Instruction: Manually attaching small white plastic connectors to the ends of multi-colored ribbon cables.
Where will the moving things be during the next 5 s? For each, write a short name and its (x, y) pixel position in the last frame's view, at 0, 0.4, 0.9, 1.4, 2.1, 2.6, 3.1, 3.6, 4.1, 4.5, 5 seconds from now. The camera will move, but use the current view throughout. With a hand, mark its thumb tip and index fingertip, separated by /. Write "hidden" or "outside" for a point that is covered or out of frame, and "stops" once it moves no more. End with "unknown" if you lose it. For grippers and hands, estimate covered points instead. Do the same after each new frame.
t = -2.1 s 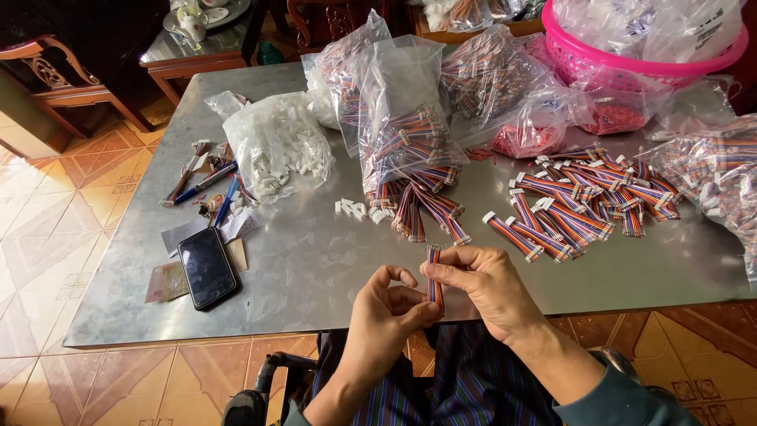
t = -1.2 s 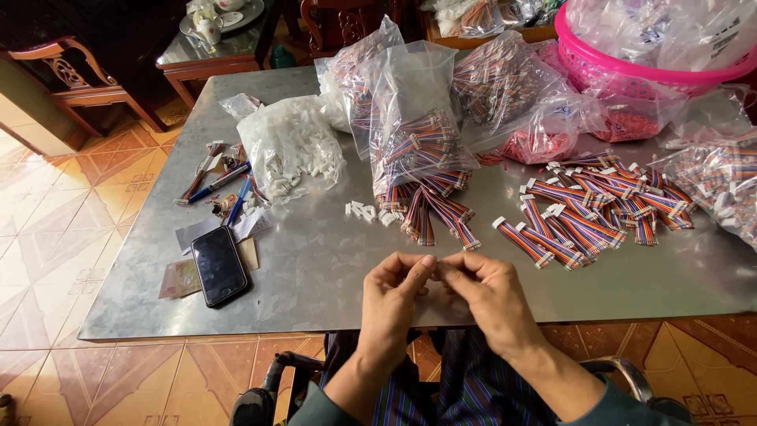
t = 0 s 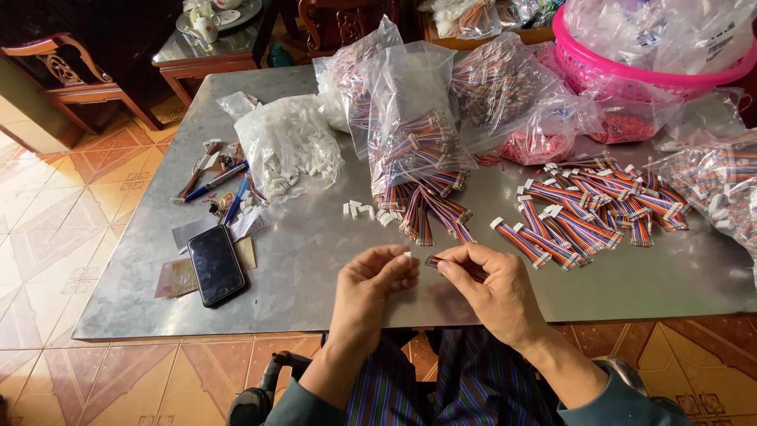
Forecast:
multi-colored ribbon cable: (452, 266) (451, 272) (452, 274) (455, 276) (455, 277) (453, 276) (451, 276) (444, 278) (448, 278) (496, 244) (530, 242)
white plastic connector: (407, 254) (422, 263) (426, 268) (430, 272) (431, 275) (430, 273) (425, 270) (428, 272) (455, 249) (474, 232) (520, 216)
left hand: (407, 259)/(410, 253) (417, 262)/(422, 256) (420, 264)/(426, 258) (425, 267)/(430, 264) (426, 276)/(431, 267) (425, 273)/(432, 265) (422, 262)/(430, 262) (423, 265)/(427, 282) (427, 259)/(429, 280) (427, 240)/(418, 243) (446, 261)/(443, 251)
right hand: (441, 266)/(437, 270) (439, 271)/(436, 276) (440, 272)/(440, 280) (442, 273)/(446, 293) (443, 275)/(444, 290) (441, 277)/(443, 291) (435, 277)/(434, 289) (430, 275)/(426, 286) (432, 276)/(429, 288) (475, 242)/(477, 248) (463, 252)/(467, 230)

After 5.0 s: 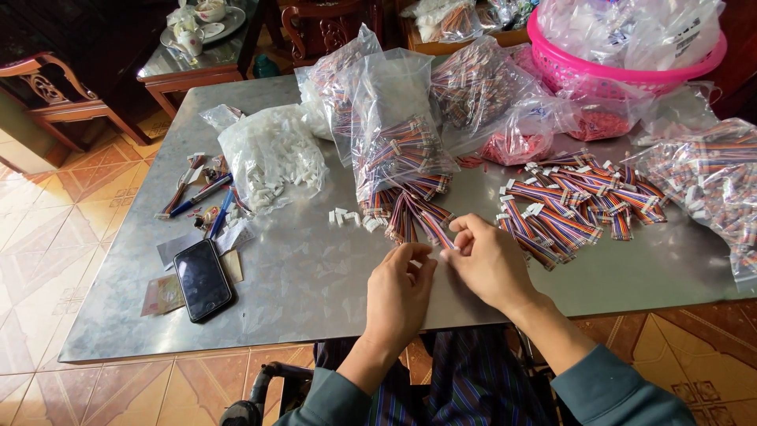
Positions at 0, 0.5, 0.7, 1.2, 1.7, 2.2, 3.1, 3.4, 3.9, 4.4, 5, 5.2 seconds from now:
multi-colored ribbon cable: (436, 231) (416, 246) (420, 259) (426, 295) (429, 305) (430, 304) (424, 280) (439, 265) (437, 267) (437, 271) stops
white plastic connector: hidden hidden hidden hidden hidden hidden (330, 217) (330, 217) (334, 215) (400, 268) stops
left hand: (432, 264)/(428, 254) (425, 274)/(422, 258) (424, 282)/(408, 258) (434, 321)/(419, 283) (419, 282)/(418, 284) (419, 278)/(419, 282) (411, 270)/(409, 271) (381, 245)/(363, 227) (336, 219)/(334, 216) (398, 265)/(405, 263) (401, 265)/(411, 256) (401, 266)/(412, 257)
right hand: (449, 255)/(453, 232) (425, 271)/(424, 256) (415, 282)/(411, 282) (416, 283)/(416, 291) (413, 289)/(411, 299) (415, 287)/(410, 296) (414, 278)/(417, 288) (429, 263)/(430, 274) (425, 265)/(427, 275) (427, 271)/(421, 275) (419, 274)/(417, 281) (420, 274)/(418, 281)

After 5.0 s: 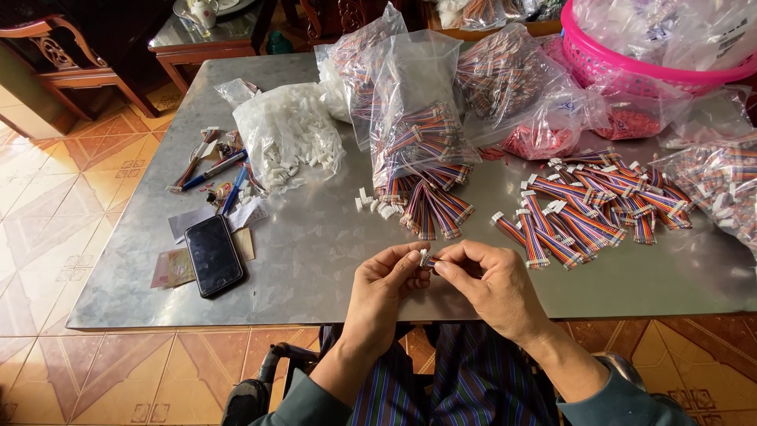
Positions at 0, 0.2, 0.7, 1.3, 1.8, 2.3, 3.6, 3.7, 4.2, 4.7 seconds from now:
white plastic connector: (423, 257) (425, 258) (432, 267) stops
left hand: (418, 254)/(428, 245) (418, 255)/(429, 247) (425, 260)/(431, 253) (429, 274)/(433, 259) stops
right hand: (437, 264)/(434, 271) (438, 264)/(435, 271) (440, 270)/(445, 290) (445, 276)/(448, 289) (437, 270)/(441, 282) (445, 271)/(441, 279) (437, 275)/(440, 284) (441, 272)/(443, 282) (438, 278)/(441, 290) (440, 271)/(438, 278)

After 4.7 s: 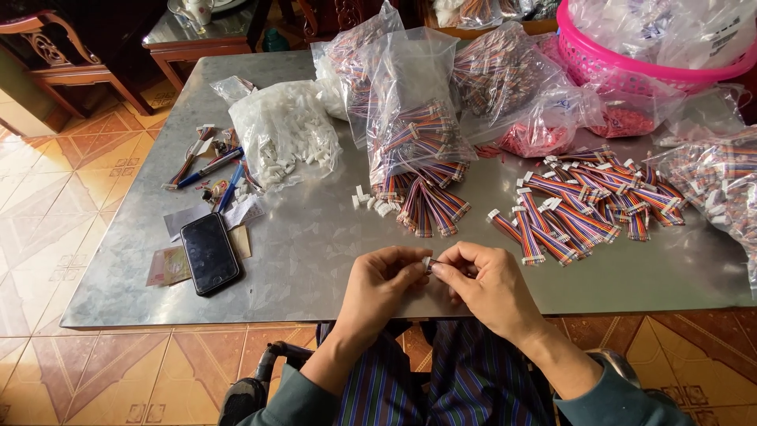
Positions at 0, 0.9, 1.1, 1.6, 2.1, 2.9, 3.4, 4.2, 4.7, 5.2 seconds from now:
multi-colored ribbon cable: (451, 267) (450, 264) (453, 266) (501, 239) (517, 225) stops
white plastic connector: (427, 264) (428, 261) (443, 250) (477, 227) (495, 208) stops
multi-colored ribbon cable: hidden hidden hidden hidden (422, 217) (431, 236) (434, 254) (440, 296) (435, 266) (450, 252)
left hand: (424, 267)/(429, 255) (418, 251)/(424, 271) (421, 252)/(423, 275) (455, 253)/(445, 238) (430, 234)/(426, 223) (429, 264)/(413, 233) (433, 279)/(418, 242) (434, 268)/(430, 271) (423, 250)/(422, 262) (356, 205)/(358, 194)
right hand: (436, 267)/(434, 275) (431, 262)/(429, 273) (429, 267)/(428, 278) (480, 239)/(479, 241) (497, 231)/(504, 211) (424, 258)/(416, 256) (426, 267)/(427, 274) (425, 277)/(423, 286) (429, 260)/(421, 268) (439, 247)/(439, 256)

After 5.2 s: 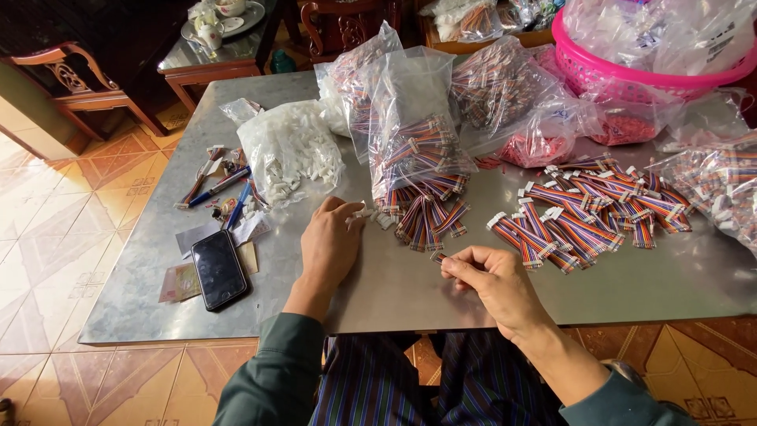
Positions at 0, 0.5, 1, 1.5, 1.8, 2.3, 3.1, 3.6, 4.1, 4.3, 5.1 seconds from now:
multi-colored ribbon cable: (453, 265) (453, 265) (455, 268) (452, 275) (452, 276) (455, 281) (459, 285) (455, 284) stops
white plastic connector: (358, 214) (360, 238) (388, 251) (425, 268) (425, 269) (432, 278) stops
left hand: (360, 220)/(362, 209) (362, 243)/(355, 220) (387, 259)/(385, 250) (421, 268)/(427, 259) (421, 267)/(428, 259) (426, 274)/(434, 267) (430, 282)/(438, 275) (429, 281)/(437, 275) (427, 283)/(438, 276) (430, 281)/(438, 271) (428, 270)/(431, 290)
right hand: (442, 261)/(442, 270) (441, 262)/(441, 272) (443, 265)/(445, 278) (440, 276)/(439, 283) (440, 275)/(441, 284) (444, 278)/(451, 300) (442, 284)/(441, 293) (442, 287)/(447, 301) (445, 287)/(445, 300) (441, 283)/(445, 298) (435, 280)/(433, 290)

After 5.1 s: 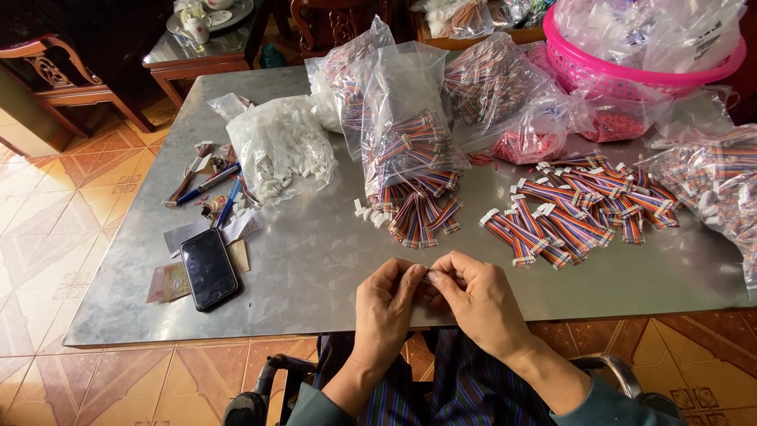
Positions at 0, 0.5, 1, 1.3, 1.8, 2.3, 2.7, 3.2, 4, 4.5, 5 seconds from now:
multi-colored ribbon cable: (444, 278) (443, 278) (501, 217) (508, 218) (521, 219) stops
white plastic connector: (426, 273) (460, 241) (486, 216) stops
multi-colored ribbon cable: (445, 217) (445, 217) (445, 217) (445, 215) (441, 245) (440, 271) (443, 292) (448, 306) (449, 261) (448, 266) (444, 269)
white plastic connector: hidden hidden hidden hidden hidden hidden hidden (359, 212) hidden hidden (412, 264)
left hand: (420, 266)/(424, 285) (417, 262)/(419, 284) (425, 263)/(433, 255) (430, 272)/(438, 275) (440, 279)/(441, 282) (440, 295)/(439, 306) (434, 288)/(431, 277) (436, 274)/(433, 281) (356, 245)/(369, 224) (358, 242)/(359, 238) (420, 267)/(416, 256)
right hand: (428, 276)/(425, 286) (426, 277)/(426, 291) (494, 202)/(484, 200) (461, 210)/(452, 204) (433, 270)/(428, 271) (430, 277)/(433, 285) (429, 279)/(432, 287) (430, 286)/(436, 303) (440, 256)/(441, 265) (438, 264)/(438, 272) (434, 266)/(428, 277)

